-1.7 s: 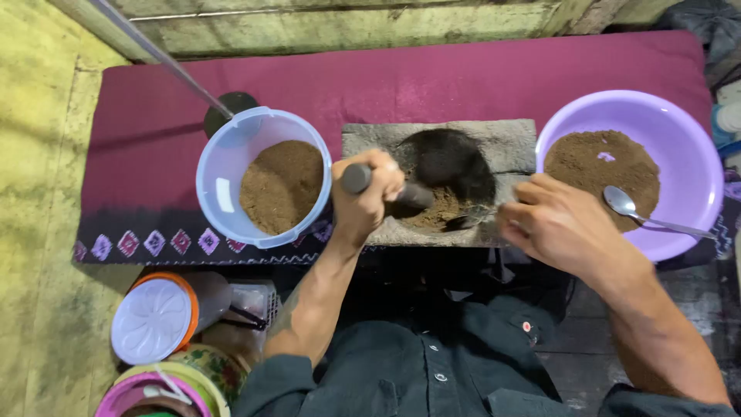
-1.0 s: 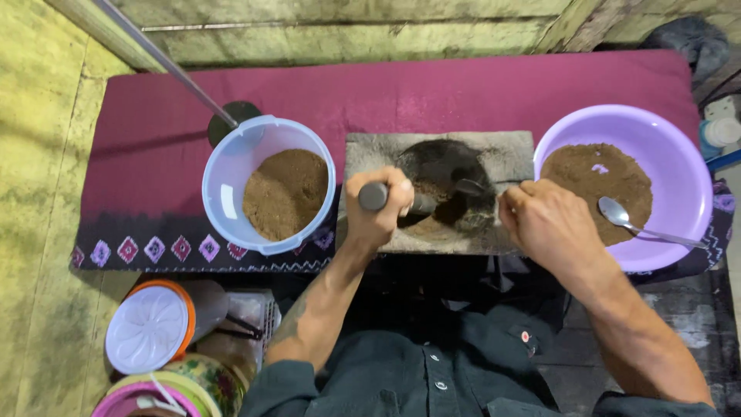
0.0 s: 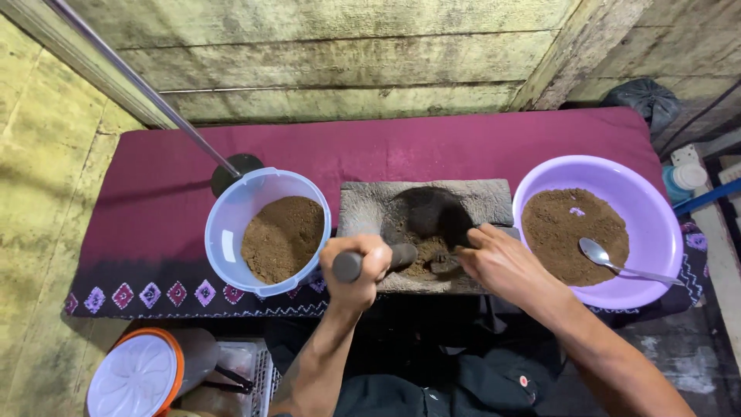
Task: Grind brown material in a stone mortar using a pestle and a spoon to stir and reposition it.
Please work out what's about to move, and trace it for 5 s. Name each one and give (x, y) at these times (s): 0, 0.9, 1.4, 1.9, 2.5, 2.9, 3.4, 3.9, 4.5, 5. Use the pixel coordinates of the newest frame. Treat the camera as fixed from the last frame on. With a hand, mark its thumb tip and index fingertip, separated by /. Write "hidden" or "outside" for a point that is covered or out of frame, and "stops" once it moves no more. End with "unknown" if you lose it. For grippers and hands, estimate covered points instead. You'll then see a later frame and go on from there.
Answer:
dark grey pestle: (382, 259) (369, 269) (390, 243) (392, 255) (361, 264) (389, 241) (368, 261) (392, 243) (392, 250) (364, 276)
dark metal spoon: (457, 259) (438, 244) (476, 253) (485, 242) (478, 242) (477, 240) (471, 238) (469, 238) (467, 221) (450, 249)
left hand: (389, 252)/(369, 280) (374, 263)/(357, 296) (400, 223)/(390, 249) (418, 256)/(400, 272) (357, 260)/(346, 289) (398, 216)/(386, 247) (367, 250)/(354, 280) (412, 220)/(406, 248) (404, 233)/(393, 260) (369, 273)/(356, 307)
right hand: (462, 262)/(476, 268) (447, 253)/(453, 254) (503, 267)/(505, 265) (517, 263)/(519, 257) (506, 258)/(511, 253) (506, 258)/(509, 255) (503, 256)/(508, 254) (498, 256)/(505, 254) (490, 241)/(491, 237) (470, 255)/(473, 250)

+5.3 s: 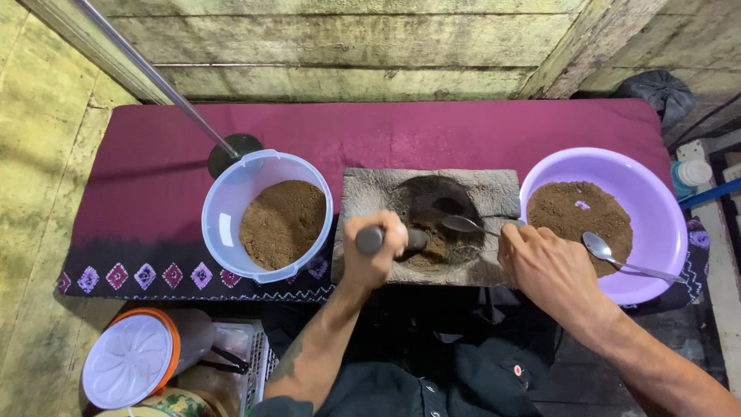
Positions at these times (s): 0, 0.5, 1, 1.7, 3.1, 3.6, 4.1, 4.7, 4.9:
dark grey pestle: (396, 240) (381, 259) (396, 237) (384, 255) (382, 246) (387, 247) (379, 252) (394, 239) (387, 230)
dark metal spoon: (483, 231) (443, 224) (479, 243) (465, 218) (462, 251) (466, 223) (445, 219) (481, 247) (474, 250)
left hand: (409, 225)/(398, 252) (395, 253)/(374, 282) (409, 221)/(399, 243) (396, 244)/(381, 274) (395, 231)/(379, 263) (399, 237)/(384, 265) (392, 235)/(377, 268) (396, 233)/(396, 250) (394, 208)/(384, 236)
right hand: (509, 255)/(515, 247) (454, 228)/(464, 223) (501, 252)/(503, 245) (480, 225)/(488, 222) (483, 257)/(481, 255) (489, 235)/(491, 230) (456, 227)/(468, 224) (487, 251)/(502, 248) (487, 263)/(493, 260)

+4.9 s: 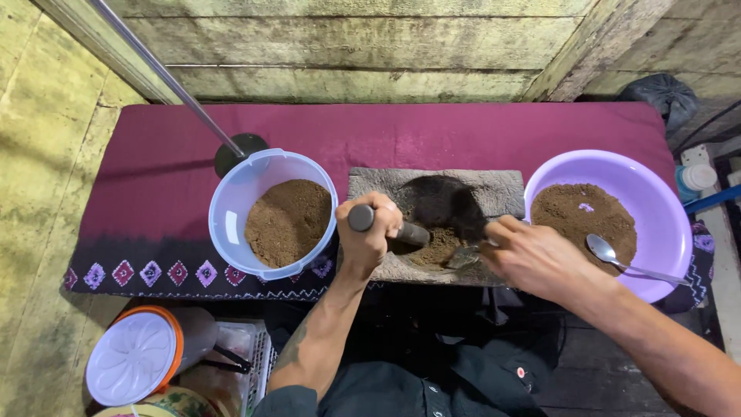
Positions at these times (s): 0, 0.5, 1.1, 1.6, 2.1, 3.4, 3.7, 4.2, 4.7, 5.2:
dark grey pestle: (394, 228) (376, 258) (390, 236) (394, 247) (386, 253) (383, 254) (408, 238) (379, 255) (397, 245) (383, 258)
dark metal spoon: (478, 250) (446, 222) (456, 222) (464, 243) (461, 237) (450, 228) (479, 222) (450, 255) (469, 232) (454, 236)
left hand: (400, 206)/(390, 234) (384, 253)/(367, 286) (401, 222)/(384, 251) (402, 238)/(391, 259) (400, 243)/(390, 272) (395, 249)/(381, 278) (424, 225)/(412, 248) (391, 247)/(375, 278) (406, 231)/(391, 257) (394, 257)/(378, 285)
right hand: (491, 263)/(497, 260) (462, 230)/(466, 230) (467, 230)/(479, 229) (483, 253)/(487, 247) (472, 249)/(486, 243) (473, 240)/(474, 237) (497, 242)/(504, 237) (467, 259)/(467, 259) (480, 248)/(490, 244) (466, 244)/(476, 247)

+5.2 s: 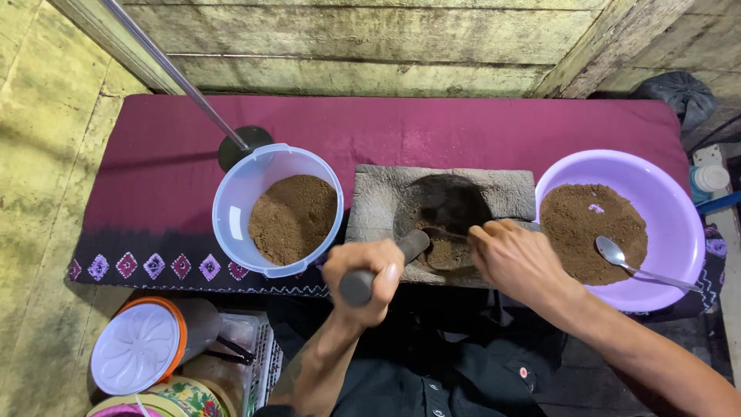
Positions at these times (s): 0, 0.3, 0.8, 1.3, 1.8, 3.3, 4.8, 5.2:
dark grey pestle: (390, 262) (408, 236) (387, 261) (403, 249) (394, 254) (379, 269) (392, 247) (402, 238)
dark metal spoon: (461, 237) (488, 255) (453, 231) (468, 217) (465, 251) (446, 234) (452, 222) (480, 253)
left hand: (401, 262)/(384, 290) (421, 216)/(409, 247) (392, 252)/(377, 287) (419, 238)/(408, 261) (406, 246)/(391, 273) (391, 271)/(375, 303) (402, 237)/(388, 265) (417, 226)/(400, 252)
right hand: (473, 245)/(483, 249) (510, 272)/(504, 267) (470, 244)/(471, 240) (479, 218)/(488, 229) (490, 258)/(488, 256) (457, 243)/(468, 251) (464, 228)/(468, 236) (498, 262)/(503, 264)

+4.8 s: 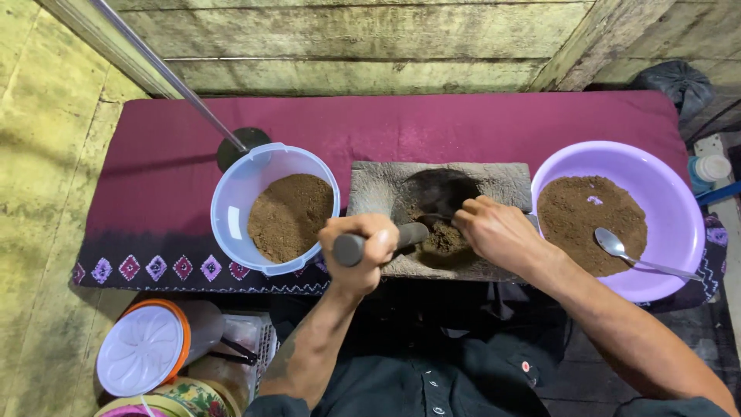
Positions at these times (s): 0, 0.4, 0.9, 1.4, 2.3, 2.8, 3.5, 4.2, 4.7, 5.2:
dark grey pestle: (388, 240) (397, 231) (385, 242) (413, 232) (413, 236) (383, 253) (387, 253) (384, 244) (401, 233) (385, 254)
dark metal spoon: (449, 217) (477, 245) (457, 238) (486, 228) (484, 217) (464, 248) (457, 225) (453, 225) (485, 249) (457, 238)
left hand: (398, 230)/(384, 258) (412, 219)/(396, 245) (388, 234)/(372, 267) (429, 213)/(415, 241) (441, 230)/(424, 251) (390, 250)/(376, 280) (396, 250)/(379, 279) (389, 235)/(373, 268) (414, 218)/(403, 242) (381, 260)/(372, 283)
right hand: (461, 222)/(466, 230) (496, 254)/(500, 256) (465, 244)/(472, 243) (496, 249)/(507, 241) (498, 231)/(511, 233) (479, 253)/(479, 251) (464, 242)/(471, 245) (464, 233)/(472, 235) (500, 262)/(510, 263) (463, 246)/(469, 246)

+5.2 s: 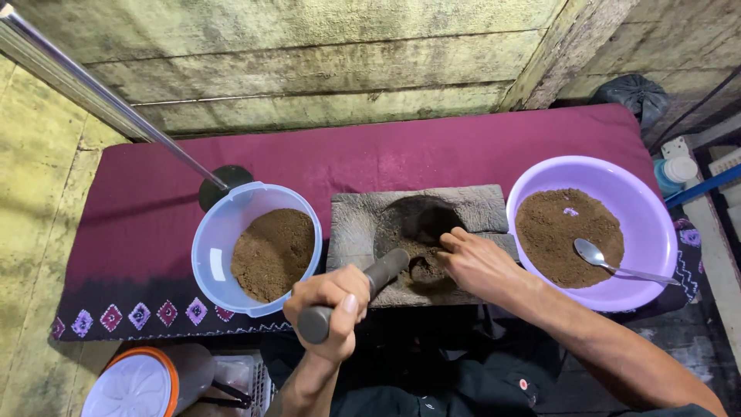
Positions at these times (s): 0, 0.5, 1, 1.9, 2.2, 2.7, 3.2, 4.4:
dark grey pestle: (360, 288) (386, 262) (355, 276) (346, 286) (380, 258) (350, 287) (374, 265) (350, 283)
dark metal spoon: (439, 259) (460, 250) (445, 273) (435, 245) (468, 246) (433, 259) (463, 268) (432, 269)
left hand: (356, 296)/(350, 319) (395, 246)/(383, 272) (355, 271)/(346, 302) (341, 286)/(327, 316) (386, 240)/(380, 268) (354, 280)/(343, 317) (386, 248)/(374, 276) (353, 274)/(341, 310)
right hand: (445, 268)/(451, 267) (467, 264)/(483, 266) (452, 281)/(461, 283) (448, 255)/(453, 259) (486, 257)/(495, 264) (444, 273)/(450, 273) (471, 285)/(480, 288) (441, 272)/(448, 276)

